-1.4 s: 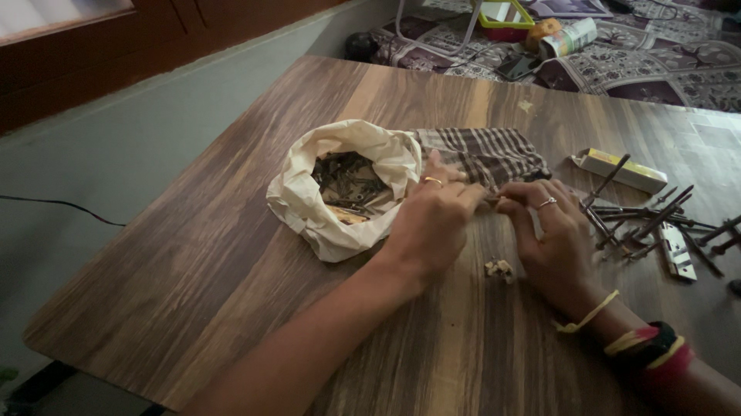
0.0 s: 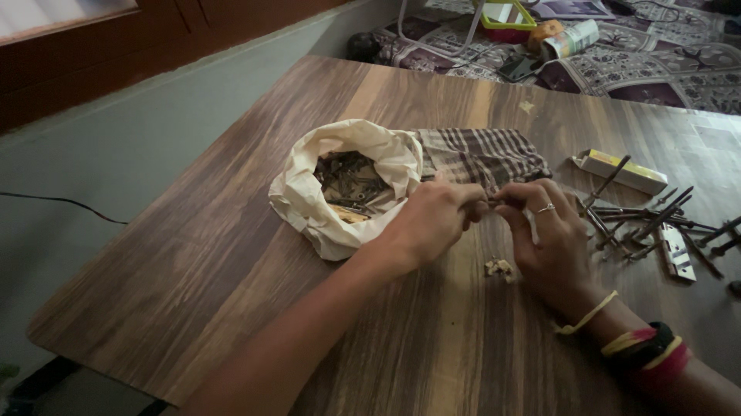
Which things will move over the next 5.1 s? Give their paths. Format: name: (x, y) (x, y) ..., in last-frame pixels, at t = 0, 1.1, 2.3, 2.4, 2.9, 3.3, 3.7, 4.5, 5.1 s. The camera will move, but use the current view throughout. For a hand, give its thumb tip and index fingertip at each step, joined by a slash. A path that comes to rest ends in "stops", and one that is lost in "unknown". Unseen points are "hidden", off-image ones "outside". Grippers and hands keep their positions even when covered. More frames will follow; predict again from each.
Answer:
left hand: (472, 206)/(484, 207) (455, 215)/(483, 218) (474, 214)/(488, 196) (476, 213)/(489, 196) (475, 221)/(483, 211) (472, 221)/(488, 211) (476, 212)/(495, 207) (484, 206)/(496, 194) (470, 210)/(496, 195)
right hand: (503, 205)/(507, 194) (509, 203)/(512, 210) (503, 202)/(509, 197) (506, 201)/(511, 197) (509, 201)/(510, 199) (505, 204)/(510, 205) (509, 202)/(509, 209) (528, 190)/(518, 209) (512, 205)/(516, 209)

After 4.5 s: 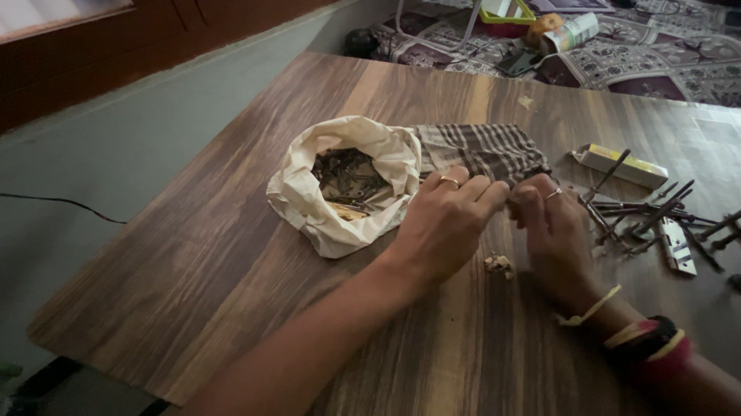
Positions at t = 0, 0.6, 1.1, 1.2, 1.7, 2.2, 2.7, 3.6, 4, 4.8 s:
small metal nut: hidden hidden hidden hidden hidden hidden hidden (475, 171) (482, 176) (497, 186)
left hand: (483, 202)/(496, 190) (470, 206)/(496, 191) (470, 214)/(490, 206) (470, 210)/(492, 193) (472, 200)/(488, 190) (473, 210)/(474, 205) (463, 218)/(469, 204) (491, 177)/(515, 165) (485, 177)/(516, 160) (496, 199)/(510, 197)
right hand: (528, 186)/(518, 205) (512, 201)/(516, 205) (509, 202)/(516, 208) (509, 203)/(510, 208) (491, 215)/(484, 202) (491, 223)/(482, 218) (497, 219)/(491, 205) (495, 206)/(482, 190) (500, 213)/(480, 209) (487, 226)/(470, 227)

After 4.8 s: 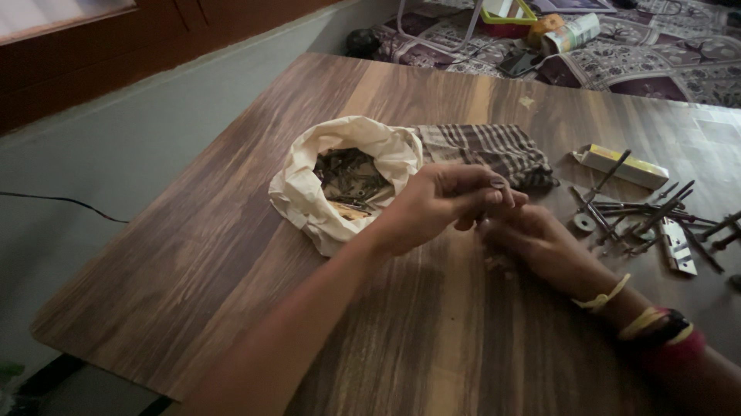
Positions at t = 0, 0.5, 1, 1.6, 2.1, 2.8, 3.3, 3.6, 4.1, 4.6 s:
long dark bolt: hidden (479, 188) (473, 201) (512, 202) (594, 251) (578, 250) (642, 224) (694, 228) (669, 244) (666, 251)
small metal nut: (498, 186) (481, 167) (470, 168) (480, 179) (547, 230) (558, 246) (579, 248) stops
left hand: (497, 199)/(510, 197) (485, 171)/(498, 176) (480, 173)/(481, 164) (499, 185)/(487, 184) (547, 240)/(548, 220) (567, 257)/(567, 199) (552, 242)/(549, 220) (527, 250)/(527, 244) (518, 246)/(517, 241) (518, 242)/(516, 236)
right hand: (488, 226)/(471, 227) (478, 217)/(472, 213) (477, 215)/(483, 199) (528, 221)/(522, 204) (589, 259)/(599, 250) (566, 277)/(565, 240) (637, 234)/(636, 223) (687, 233)/(692, 228) (669, 245)/(677, 234) (717, 196)/(725, 207)

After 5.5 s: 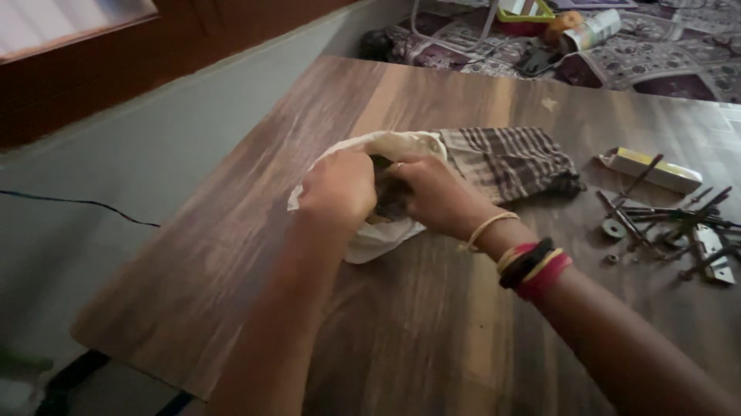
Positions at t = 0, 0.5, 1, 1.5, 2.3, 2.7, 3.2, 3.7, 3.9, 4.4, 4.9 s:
small metal screw: hidden (392, 194) (560, 206) (611, 244) (607, 252) hidden hidden hidden hidden hidden hidden
left hand: (360, 184)/(356, 171) (364, 200)/(373, 188) (373, 184)/(374, 180) (377, 183)/(379, 178) (501, 220)/(511, 212) (500, 224)/(510, 217) (494, 221)/(507, 213) (484, 211)/(495, 199) (449, 200)/(466, 183) (386, 191)/(385, 184) (415, 204)/(420, 197)
right hand: (404, 197)/(378, 179) (402, 196)/(398, 190) (574, 207)/(571, 199) (619, 246)/(618, 245) (614, 257)/(596, 247) (611, 256)/(599, 251) (607, 258)/(594, 247) (610, 251)/(595, 238) (609, 250)/(597, 237) (521, 262)/(515, 246) (533, 232)/(533, 223)

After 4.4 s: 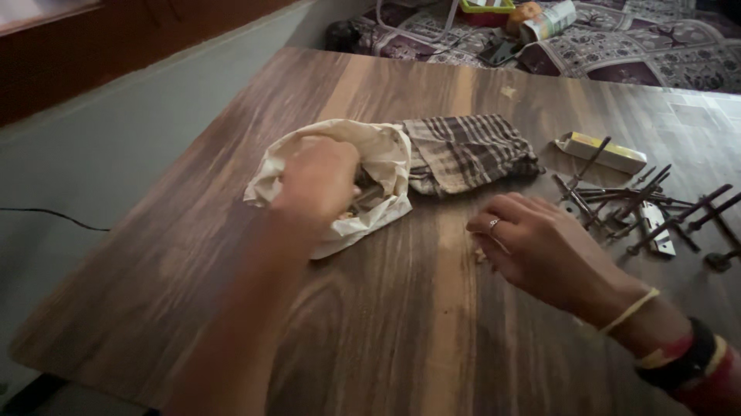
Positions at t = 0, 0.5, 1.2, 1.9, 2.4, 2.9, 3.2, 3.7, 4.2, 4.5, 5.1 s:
short rusty screw: hidden hidden (501, 197) (495, 219) (491, 218) (489, 209) (487, 205) (556, 179) (613, 221) (607, 228) (614, 232)
left hand: (346, 185)/(345, 177) (376, 196)/(381, 189) (493, 202)/(495, 186) (484, 223)/(492, 205) (481, 223)/(491, 206) (489, 215)/(492, 193) (488, 215)/(485, 186) (480, 190)/(482, 184) (479, 196)/(483, 191) stops
right hand: (482, 248)/(477, 233) (492, 218)/(491, 209) (503, 209)/(508, 195) (487, 233)/(498, 222) (493, 235)/(497, 227) (496, 223)/(498, 207) (494, 227)/(492, 200) (577, 177)/(575, 167) (621, 223)/(614, 218) (622, 227)/(618, 228) (618, 222)/(623, 216)

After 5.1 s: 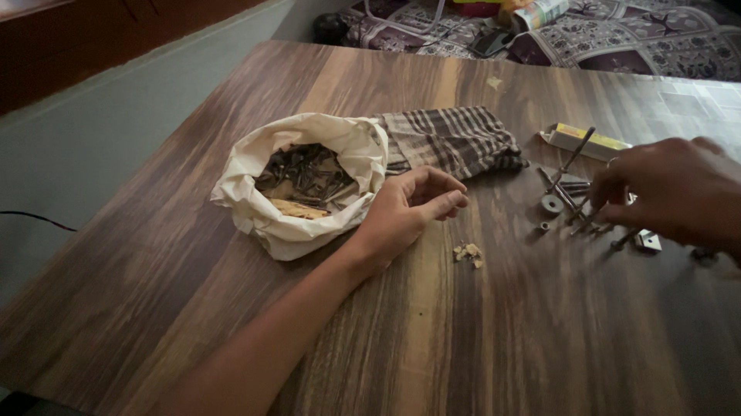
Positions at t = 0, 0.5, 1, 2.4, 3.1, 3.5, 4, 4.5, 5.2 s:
small dark screw: hidden hidden hidden (474, 197) (427, 155) (428, 152) (428, 157) (431, 160) (434, 164)
left hand: (454, 196)/(460, 190) (378, 183)/(386, 167) (313, 174)/(316, 173) (473, 204)/(467, 200) (408, 191)/(414, 141) (408, 187)/(413, 150) (403, 188)/(408, 151) (402, 190)/(411, 147) (414, 190)/(423, 156)
right hand: (597, 219)/(603, 212) (463, 228)/(466, 222) (467, 231)/(467, 227) (479, 208)/(483, 196) (432, 187)/(429, 179) (429, 175)/(430, 167) (443, 180)/(432, 173) (432, 172)/(444, 156) (448, 188)/(442, 179)

